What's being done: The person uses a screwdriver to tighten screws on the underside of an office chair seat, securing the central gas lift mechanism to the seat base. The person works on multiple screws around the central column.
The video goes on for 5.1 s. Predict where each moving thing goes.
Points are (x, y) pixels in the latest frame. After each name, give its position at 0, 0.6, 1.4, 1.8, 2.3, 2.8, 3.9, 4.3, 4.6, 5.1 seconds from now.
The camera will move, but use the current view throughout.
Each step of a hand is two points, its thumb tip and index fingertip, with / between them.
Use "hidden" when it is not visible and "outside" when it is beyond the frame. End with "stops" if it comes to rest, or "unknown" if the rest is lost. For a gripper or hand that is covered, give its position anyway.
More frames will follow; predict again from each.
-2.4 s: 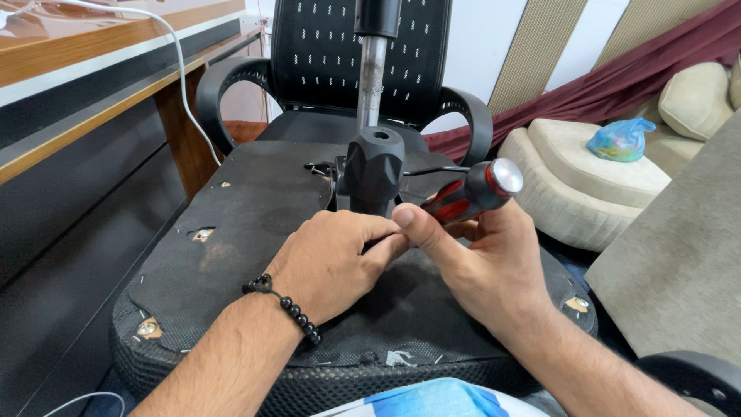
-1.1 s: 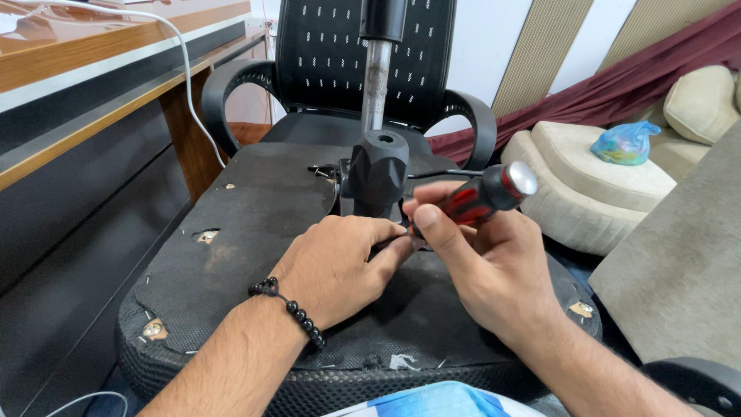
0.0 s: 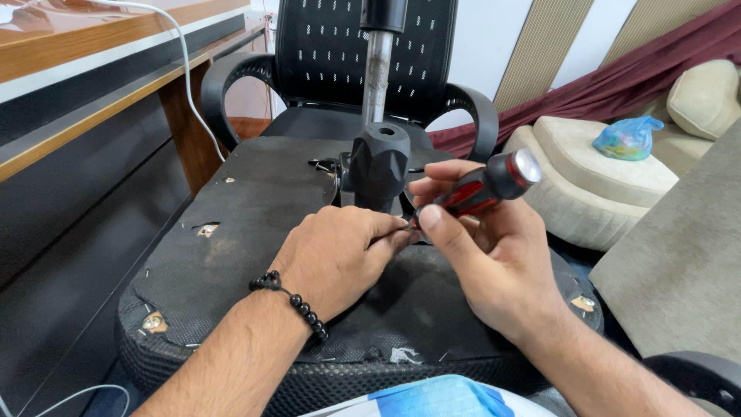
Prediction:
red and black screwdriver: (470, 193) (472, 182) (463, 180) (478, 198) (476, 194) (485, 198) (461, 178) (463, 185) (471, 188) (464, 188)
right hand: (431, 215)/(435, 182) (426, 203)/(438, 193) (427, 214)/(430, 181) (431, 216)/(430, 185) (429, 211)/(427, 201) (434, 200)/(433, 202) (432, 214)/(427, 185) (428, 216)/(428, 193) (432, 217)/(429, 184) (438, 220)/(429, 182)

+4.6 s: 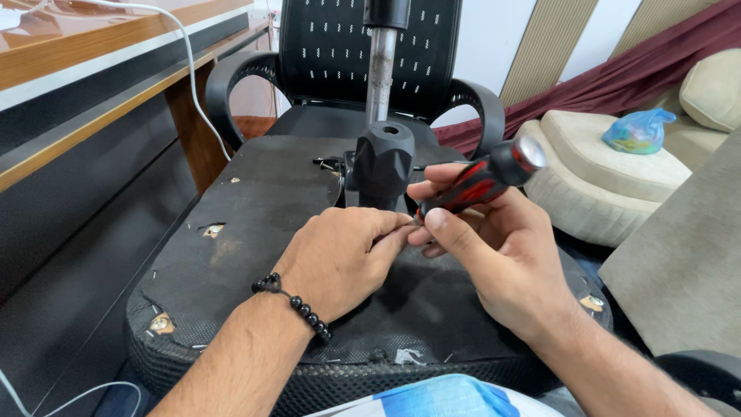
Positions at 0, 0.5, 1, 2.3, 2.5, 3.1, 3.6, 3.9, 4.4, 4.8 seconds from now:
red and black screwdriver: (474, 185) (467, 185) (461, 187) (461, 174) (464, 191) (462, 178) (460, 179) (465, 189) (467, 186) (459, 170)
left hand: (409, 230)/(415, 227) (404, 232)/(408, 236) (408, 231)/(410, 236) (406, 232)/(409, 236) (408, 231)/(402, 246) (406, 228)/(413, 224) (408, 232)/(409, 233) (402, 232)/(406, 232) (411, 234)/(410, 238) (407, 227)/(401, 244)
right hand: (434, 215)/(431, 182) (441, 218)/(432, 180) (434, 222)/(431, 186) (438, 216)/(435, 180) (419, 223)/(425, 195) (433, 219)/(434, 181) (430, 216)/(430, 187) (436, 220)/(428, 182) (430, 215)/(432, 190) (431, 211)/(435, 190)

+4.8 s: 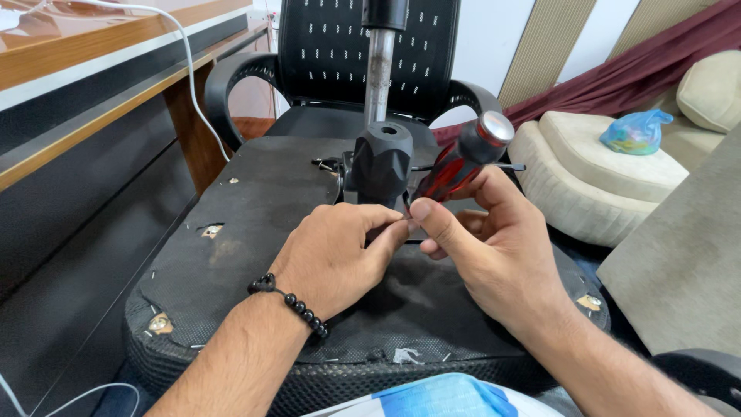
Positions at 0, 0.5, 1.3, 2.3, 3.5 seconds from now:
red and black screwdriver: (454, 169) (460, 184) (460, 177) (457, 179) (439, 184)
left hand: (403, 227)/(397, 244) (401, 230)/(404, 226) (403, 226)/(411, 224) (399, 230)/(399, 240) (397, 227)/(392, 243)
right hand: (427, 210)/(430, 190) (425, 217)/(430, 174) (429, 211)/(431, 174) (436, 209)/(430, 175) (419, 228)/(418, 185)

